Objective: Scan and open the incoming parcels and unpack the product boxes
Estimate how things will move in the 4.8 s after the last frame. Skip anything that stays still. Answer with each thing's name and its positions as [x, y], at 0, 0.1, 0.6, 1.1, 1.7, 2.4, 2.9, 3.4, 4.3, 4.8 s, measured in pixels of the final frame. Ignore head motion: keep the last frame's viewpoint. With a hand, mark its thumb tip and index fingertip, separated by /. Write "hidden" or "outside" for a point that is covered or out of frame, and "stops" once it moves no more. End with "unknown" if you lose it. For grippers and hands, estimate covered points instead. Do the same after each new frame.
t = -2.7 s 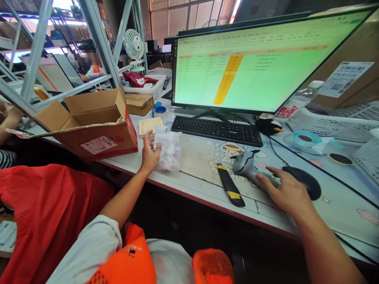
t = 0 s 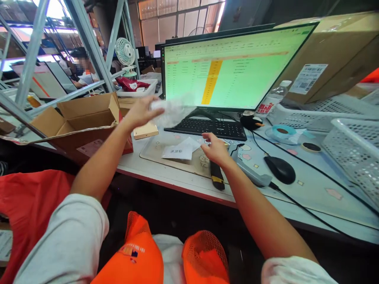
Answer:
clear plastic bag with small bottle: [172, 109] [167, 133] [159, 147] [162, 143] [152, 147] stops
flat beige product box: [146, 130] [146, 130] [146, 130] [146, 130] [146, 130] [146, 130] [148, 128] [148, 128] [190, 110] [203, 131]
gray barcode scanner: [250, 168] [250, 168] [250, 168] [250, 168] [250, 168] [250, 168] [250, 168] [250, 168] [236, 162] [241, 183]
left hand: [164, 115]/[161, 108] [158, 134]/[156, 127] [163, 148]/[158, 142] [162, 145]/[162, 139] [181, 135]/[182, 130] [240, 139]/[237, 131] [145, 120]/[135, 120] [145, 126]/[139, 128] [187, 130]/[176, 118] [198, 147]/[191, 140]
right hand: [201, 144]/[200, 135] [218, 143]/[217, 133] [279, 162]/[285, 154] [277, 163]/[276, 157] [280, 164]/[276, 158] [279, 165]/[276, 158] [274, 164]/[271, 158] [274, 163]/[271, 158] [240, 170]/[243, 157] [255, 200]/[244, 189]

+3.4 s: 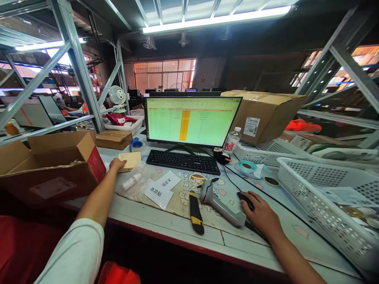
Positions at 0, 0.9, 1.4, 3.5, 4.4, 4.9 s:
clear plastic bag with small bottle: [131, 182] [131, 182] [131, 182] [134, 180] [146, 173] [133, 182]
flat beige product box: [130, 161] [161, 152] [175, 169] hidden hidden hidden
gray barcode scanner: [220, 204] [211, 199] [210, 228] [229, 212] [221, 203] [232, 214]
left hand: [126, 159]/[120, 160] [159, 169]/[151, 156] [171, 185]/[166, 178] [133, 185]/[131, 179] [148, 179]/[149, 175] [134, 172]/[132, 168]
right hand: [243, 199]/[240, 194] [215, 208]/[216, 193] [226, 247]/[216, 234] [313, 244]/[303, 237] [224, 211]/[231, 200] [244, 202]/[247, 192]

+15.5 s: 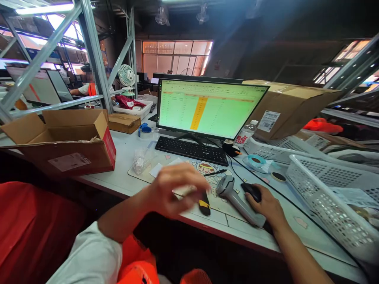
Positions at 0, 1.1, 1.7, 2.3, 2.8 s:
clear plastic bag with small bottle: [140, 161] [233, 208] hidden hidden hidden
white sachet with black text: [156, 170] [156, 170] [170, 181] [168, 176] [163, 186]
white sachet with black text: [175, 163] [175, 163] [175, 163] [169, 164] [163, 166]
left hand: [184, 177]/[188, 173] [189, 196]/[186, 180] [165, 187]/[163, 172] [172, 179]/[167, 170] [162, 170]/[163, 169]
right hand: [247, 192]/[251, 185] [330, 188]/[312, 191] [358, 195]/[347, 194] [170, 164]/[173, 162] [177, 185]/[183, 166]

